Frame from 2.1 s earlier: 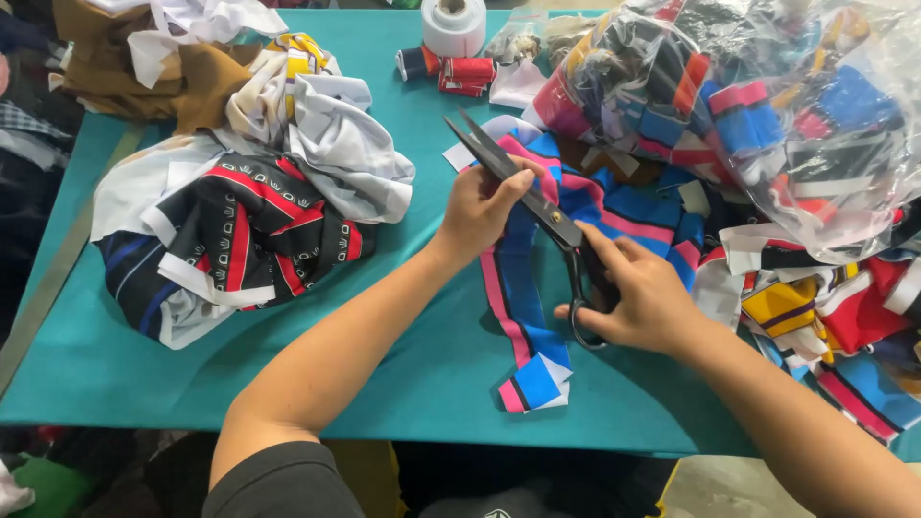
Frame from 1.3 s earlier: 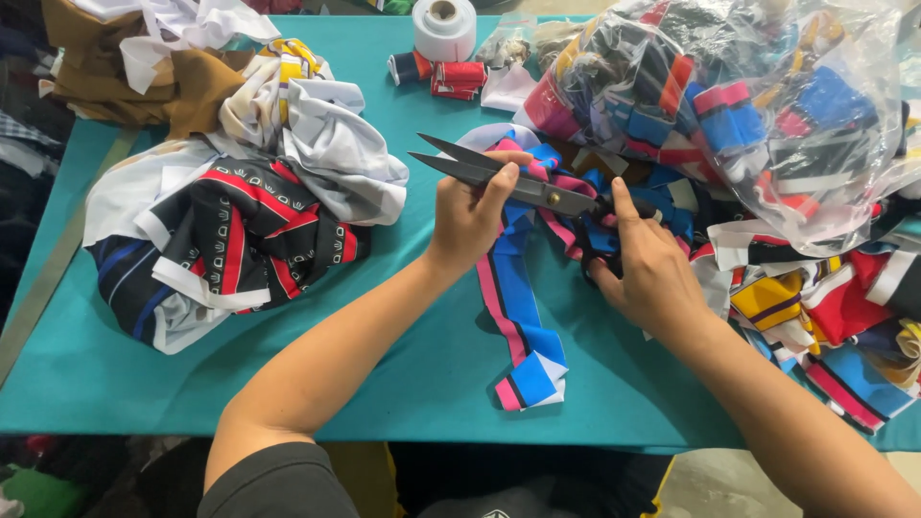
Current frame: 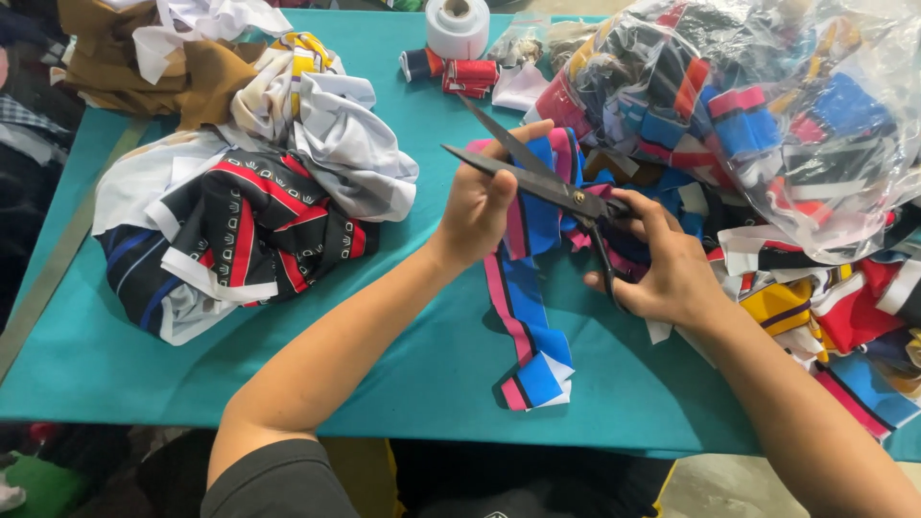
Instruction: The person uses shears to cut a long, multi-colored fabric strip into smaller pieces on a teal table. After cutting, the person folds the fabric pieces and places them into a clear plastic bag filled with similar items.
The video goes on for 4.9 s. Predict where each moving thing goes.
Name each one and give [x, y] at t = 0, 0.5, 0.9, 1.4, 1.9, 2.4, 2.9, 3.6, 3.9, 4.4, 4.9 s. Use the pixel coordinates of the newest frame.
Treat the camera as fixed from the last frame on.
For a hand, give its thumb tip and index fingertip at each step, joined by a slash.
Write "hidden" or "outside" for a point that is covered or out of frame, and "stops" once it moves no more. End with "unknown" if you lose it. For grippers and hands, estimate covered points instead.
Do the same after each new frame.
large black shears: [578, 199] [607, 218] [637, 179] [643, 154] [618, 160] [619, 158] [691, 128] [611, 151] [612, 161] [669, 148] [666, 149]
blue and pink striped fabric: [537, 223] [554, 238] [539, 218] [548, 227] [549, 233] [542, 232] [559, 244] [558, 243] [558, 243] [565, 266] [554, 214]
left hand: [512, 171]/[552, 118] [599, 233]/[592, 218] [523, 181]/[542, 127] [509, 193]/[536, 169] [532, 210]/[532, 197] [460, 12]/[441, 7] [549, 305]/[542, 294] outside/[269, 23] [448, 101]/[452, 94] [529, 272]/[523, 248] [542, 124]/[540, 68]
right hand: [588, 281]/[614, 192] [585, 288]/[617, 184] [593, 254]/[629, 189] [624, 230]/[673, 186] [601, 233]/[631, 187] [605, 231]/[631, 184] [637, 207]/[697, 167] [598, 232]/[642, 172] [596, 239]/[635, 183] [622, 223]/[673, 180] [626, 221]/[679, 180]

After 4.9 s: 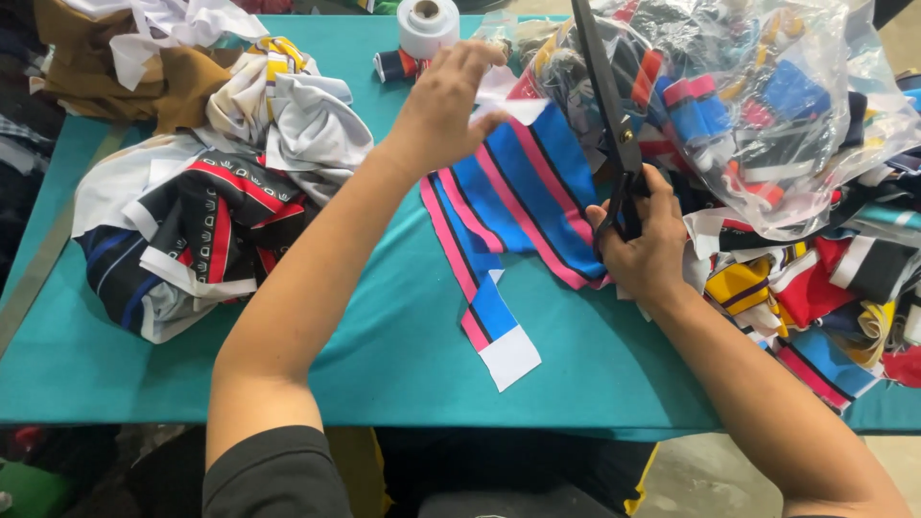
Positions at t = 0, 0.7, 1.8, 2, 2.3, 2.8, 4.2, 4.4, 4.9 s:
large black shears: [623, 137] [515, 221] [524, 204] [530, 195] [545, 180] [552, 171] [576, 154] [592, 150] [547, 174]
blue and pink striped fabric: [518, 201] [527, 190] [527, 190] [527, 190] [493, 207] [494, 201] [503, 205] [503, 204] [505, 212]
left hand: [508, 118]/[501, 63] [559, 228]/[567, 181] [516, 235]/[514, 221] [454, 157]/[426, 123] [454, 159]/[443, 144] [437, 130]/[409, 93] [469, 227]/[465, 178] [439, 190]/[434, 197] [448, 176]/[437, 161]
right hand: [590, 207]/[636, 166] [535, 295]/[548, 231] [541, 302]/[551, 222] [552, 272]/[563, 210] [547, 251]/[580, 193] [551, 248]/[585, 187] [559, 231]/[602, 179] [564, 224]/[610, 174] [550, 245]/[576, 192]

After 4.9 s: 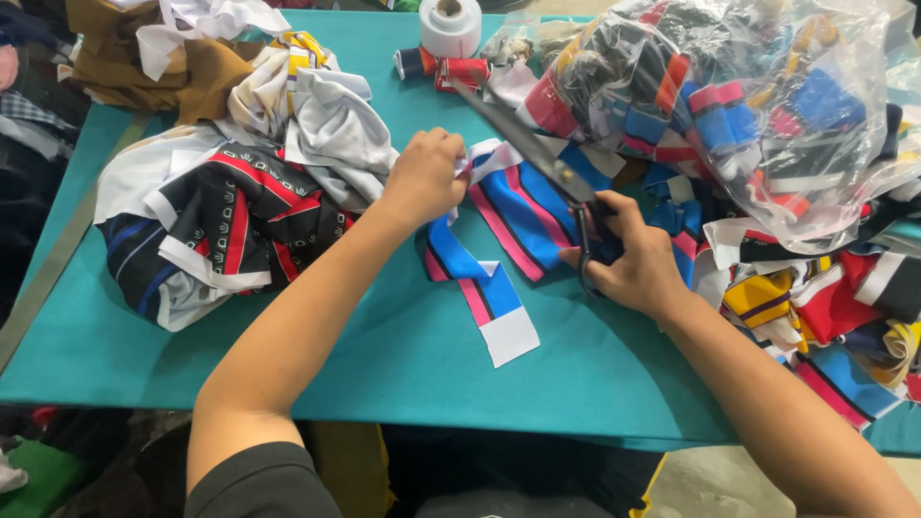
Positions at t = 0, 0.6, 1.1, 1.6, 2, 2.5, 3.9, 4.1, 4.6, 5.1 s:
large black shears: [567, 178] [570, 176] [613, 151] [611, 151] [609, 155] [615, 153] [616, 151] [611, 152] [605, 155] [631, 152]
blue and pink striped fabric: [524, 216] [529, 226] [540, 221] [548, 229] [553, 229] [557, 203] [562, 200] [560, 204] [553, 211] [545, 215]
left hand: [466, 177]/[455, 162] [518, 187]/[486, 172] [487, 160]/[488, 131] [487, 225]/[472, 243] [516, 216]/[504, 209] [502, 105]/[506, 102] [512, 98]/[512, 127] [528, 157]/[533, 128] [459, 192]/[457, 183] [515, 276]/[521, 240]
right hand: [567, 250]/[596, 198] [568, 250]/[597, 198] [587, 229]/[632, 186] [586, 230]/[630, 184] [585, 232]/[630, 185] [588, 234]/[635, 184] [589, 232]/[635, 183] [588, 228]/[632, 181] [586, 232]/[627, 184] [591, 225]/[643, 177]

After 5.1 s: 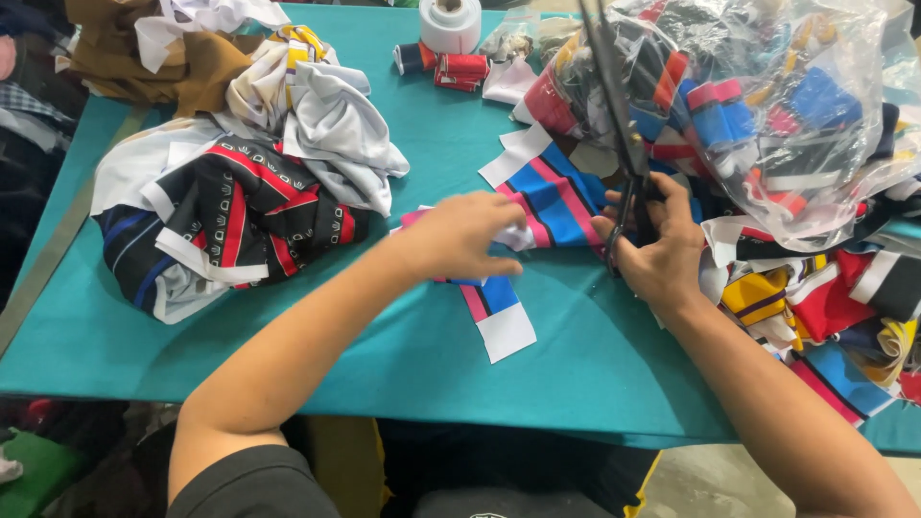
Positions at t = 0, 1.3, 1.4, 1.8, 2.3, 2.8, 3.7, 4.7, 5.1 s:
large black shears: [630, 147] [635, 156] [629, 155] [614, 167] [601, 159] [606, 152] [595, 151] [541, 198] [542, 208]
blue and pink striped fabric: [544, 206] [533, 210] [522, 196] [523, 202] [525, 209] [525, 207] [528, 207] [514, 186] [514, 184]
left hand: [514, 270]/[520, 234] [505, 155]/[491, 144] [490, 108]/[483, 90] [492, 186]/[474, 180] [530, 180]/[532, 134] [536, 188]/[532, 149] [513, 186]/[545, 178] [470, 132]/[471, 108] [474, 135]/[476, 113]
right hand: [590, 219]/[642, 172] [592, 232]/[643, 183] [592, 236]/[644, 185] [583, 237]/[628, 187] [579, 233]/[625, 187] [580, 227]/[628, 182] [584, 225]/[626, 179] [576, 256]/[535, 226] [585, 273]/[530, 223]

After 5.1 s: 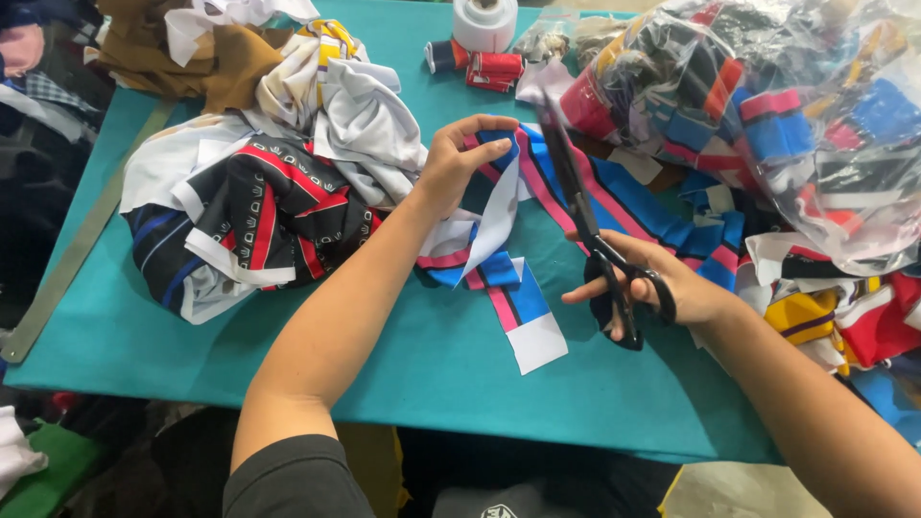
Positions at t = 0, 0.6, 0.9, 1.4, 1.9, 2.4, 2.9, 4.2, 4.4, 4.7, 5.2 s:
large black shears: [584, 223] [581, 233] [584, 231] [581, 234] [583, 238] [572, 244] [571, 246] [572, 241] stops
left hand: [511, 142]/[514, 119] [522, 149]/[527, 123] [524, 158]/[528, 125] [508, 148]/[511, 109] [510, 149]/[507, 102] [508, 148]/[505, 100] [514, 166]/[516, 101] [553, 178]/[529, 97] [554, 180]/[527, 94] [558, 184]/[529, 92] [558, 187]/[527, 94]
right hand: [632, 295]/[567, 237] [623, 322]/[556, 259] [640, 323]/[568, 263] [676, 313]/[573, 248] [697, 287]/[575, 260] [654, 308]/[569, 273] [638, 312]/[562, 266] [619, 321]/[558, 268] [630, 320]/[561, 273] [614, 325]/[558, 269] [602, 325]/[556, 267]

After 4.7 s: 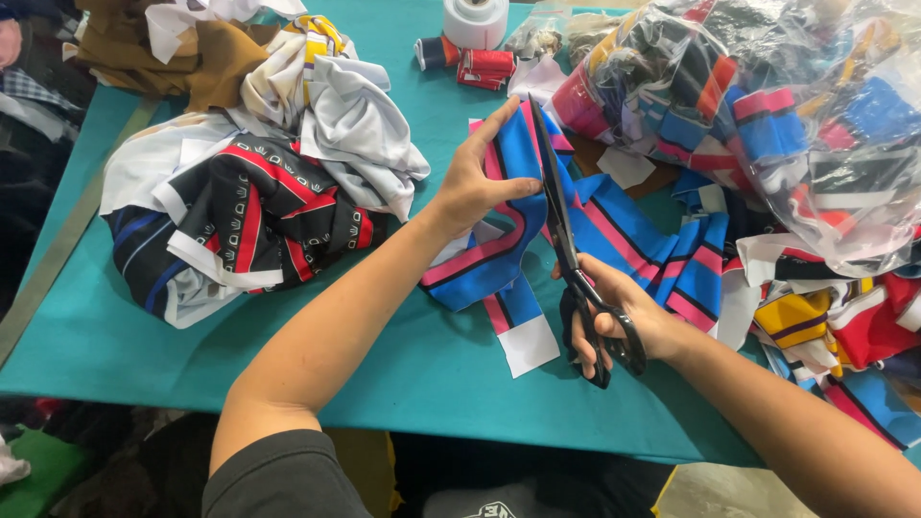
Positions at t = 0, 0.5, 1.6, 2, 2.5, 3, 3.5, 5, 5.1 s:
left hand: [547, 185]/[517, 91] [547, 188]/[515, 92] [548, 194]/[514, 96] [549, 196]/[515, 96] [553, 200]/[518, 98] [552, 200]/[519, 95] [552, 202]/[519, 97] [537, 169]/[513, 97] [530, 159]/[513, 98]
right hand: [604, 330]/[548, 272] [592, 331]/[545, 270] [578, 330]/[544, 265] [579, 327]/[545, 262] [583, 323]/[547, 261] [571, 326]/[546, 259] [566, 326]/[545, 261] [585, 316]/[546, 272] [583, 317]/[544, 271]

